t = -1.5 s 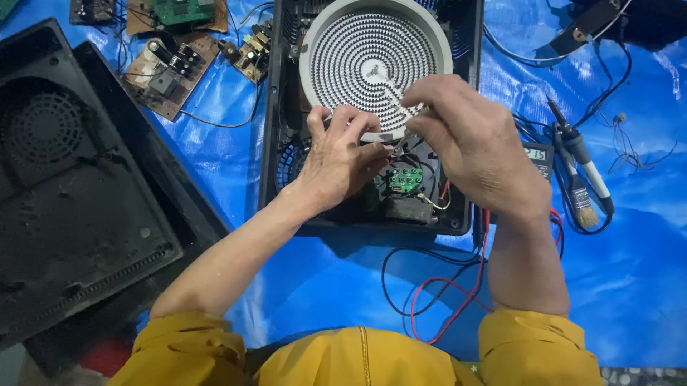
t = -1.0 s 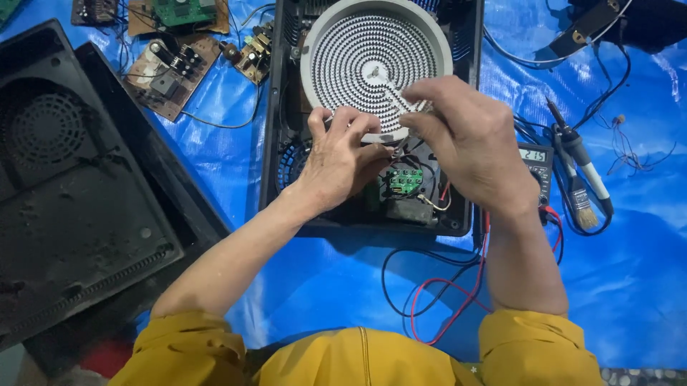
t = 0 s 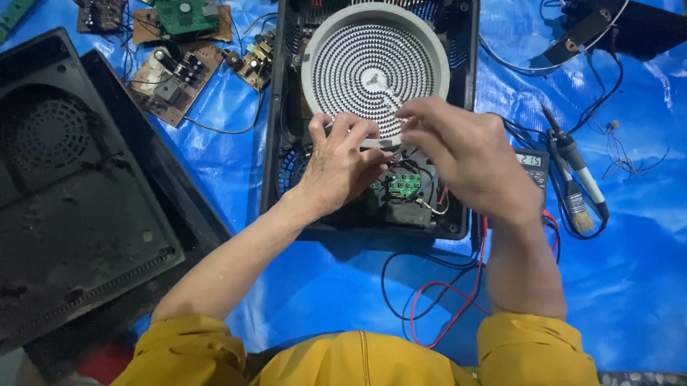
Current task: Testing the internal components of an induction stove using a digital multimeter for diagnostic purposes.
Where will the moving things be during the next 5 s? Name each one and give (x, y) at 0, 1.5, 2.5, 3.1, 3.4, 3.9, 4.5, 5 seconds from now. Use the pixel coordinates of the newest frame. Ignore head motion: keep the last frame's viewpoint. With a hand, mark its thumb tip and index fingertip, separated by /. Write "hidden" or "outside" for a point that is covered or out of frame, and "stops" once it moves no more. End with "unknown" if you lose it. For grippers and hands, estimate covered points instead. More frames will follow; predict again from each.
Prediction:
small screwdriver: (406, 146) (411, 135) (405, 142) (449, 121) (421, 138) (416, 141) (412, 143) (405, 139)
left hand: (385, 164)/(384, 156) (389, 158)/(378, 135) (385, 161)/(384, 155) (384, 165)/(387, 157) (386, 156)/(378, 156) (383, 156)/(379, 156) (379, 156)/(376, 151) (380, 155)/(382, 149)
right hand: (406, 132)/(399, 116) (399, 123)/(417, 114) (407, 137)/(394, 129) (447, 113)/(450, 100) (424, 132)/(417, 120) (418, 137)/(410, 127) (422, 135)/(403, 135) (409, 128)/(402, 119)

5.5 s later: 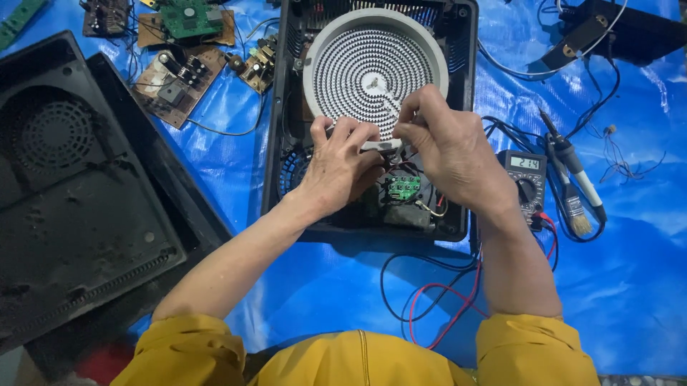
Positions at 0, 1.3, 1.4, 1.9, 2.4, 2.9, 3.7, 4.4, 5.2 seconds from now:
small screwdriver: (407, 139) (404, 150) (398, 157) (408, 146) hidden hidden (411, 147) (411, 143) (405, 141)
left hand: (379, 164)/(375, 160) (383, 166)/(385, 158) (382, 167)/(385, 159) (385, 166)/(387, 157) (379, 162)/(394, 151) (377, 160)/(392, 154) stops
right hand: (401, 127)/(405, 122) (410, 110)/(394, 114) (413, 110)/(397, 128) (400, 116)/(421, 111) (387, 134)/(399, 124) (403, 137)/(407, 120) (419, 129)/(413, 108) (415, 126)/(414, 111) (399, 126)/(405, 94)

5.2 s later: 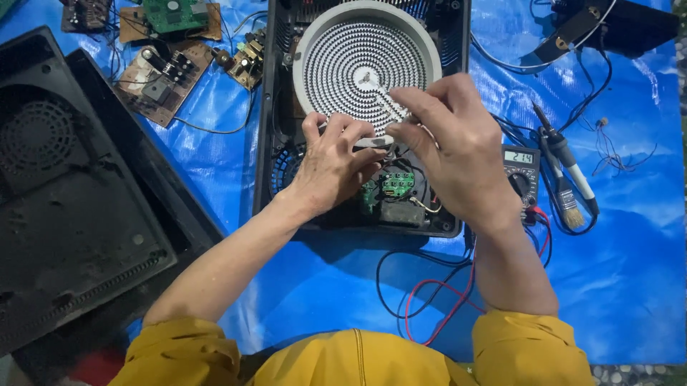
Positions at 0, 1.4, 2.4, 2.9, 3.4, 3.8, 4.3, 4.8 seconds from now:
right hand: (392, 122)/(398, 90) (405, 118)/(403, 103) (402, 117)/(399, 99) (408, 118)/(403, 93) (400, 115)/(393, 91) (392, 128)/(393, 97) (411, 127)/(403, 110) (406, 122)/(396, 100)

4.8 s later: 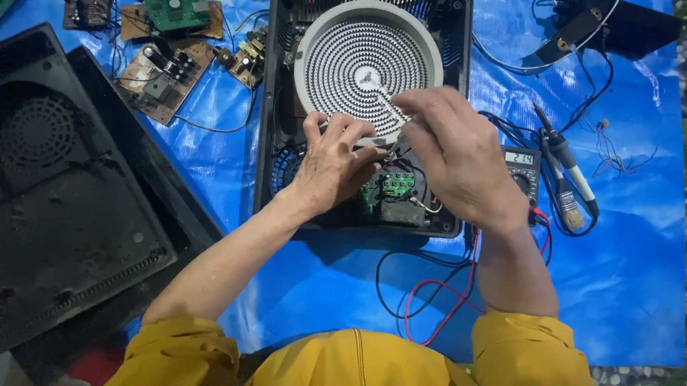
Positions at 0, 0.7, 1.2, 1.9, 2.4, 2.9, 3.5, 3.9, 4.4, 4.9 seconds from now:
left hand: (378, 161)/(381, 153) (376, 162)/(381, 153) (374, 164)/(380, 154) (377, 161)/(382, 152) (379, 159)/(380, 152) (377, 160)/(380, 152) (378, 157)/(377, 139) (377, 155)/(378, 155) stops
right hand: (407, 122)/(397, 99) (403, 115)/(393, 96) (413, 131)/(397, 104) (401, 123)/(410, 97) (400, 115)/(419, 113) (397, 121)/(409, 118) (389, 126)/(419, 120) (424, 142)/(404, 118) (407, 139)/(391, 124) (398, 132)/(392, 116)

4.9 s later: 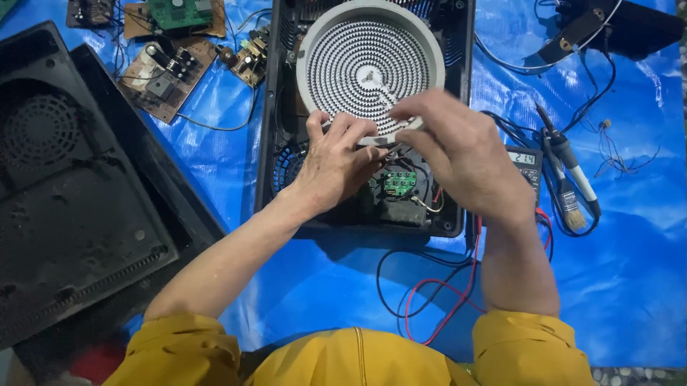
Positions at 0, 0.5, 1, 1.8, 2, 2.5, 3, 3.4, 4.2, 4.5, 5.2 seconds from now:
small screwdriver: (399, 147) (407, 133) (410, 135) (407, 133) (404, 141) (407, 135) (409, 142) (406, 140) (398, 154) (395, 157) (391, 164)
left hand: (378, 158)/(381, 152) (381, 154)/(376, 134) (383, 155)/(378, 146) (381, 154)/(375, 140) (381, 161)/(383, 148) (387, 157)/(378, 140) (381, 160)/(387, 151) stops
right hand: (400, 131)/(394, 115) (393, 122)/(418, 112) (409, 114)/(420, 109) (398, 116)/(414, 112) (409, 130)/(399, 125) (399, 124)/(405, 117) (413, 150)/(392, 133) (402, 139)/(393, 132) (406, 110)/(402, 142) (407, 84)/(405, 124) (428, 95)/(410, 120)

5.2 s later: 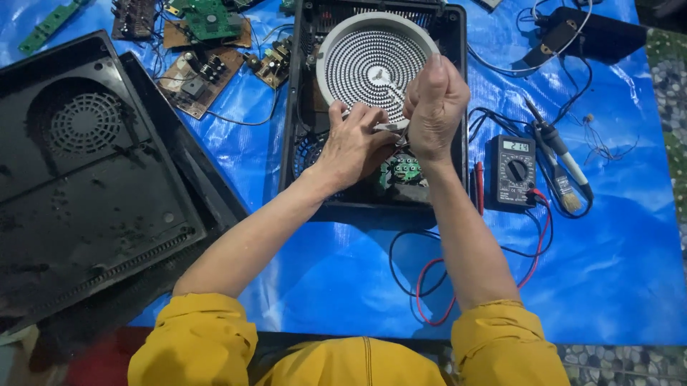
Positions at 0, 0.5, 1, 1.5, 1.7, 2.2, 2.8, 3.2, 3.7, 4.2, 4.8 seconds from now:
small screwdriver: (406, 131) (405, 124) (416, 111) (416, 115) (414, 118) (415, 117) (412, 118) (410, 122) (413, 120) (427, 112) (428, 111)
right hand: (436, 65)/(421, 93) (405, 66)/(404, 92) (406, 89)/(415, 89) (398, 103)/(409, 103) (400, 104)/(408, 105) (401, 105)/(410, 105) (402, 103)/(409, 100) (401, 113)/(403, 107) (407, 110)/(406, 98) (424, 103)/(422, 95) (421, 108)/(422, 100)

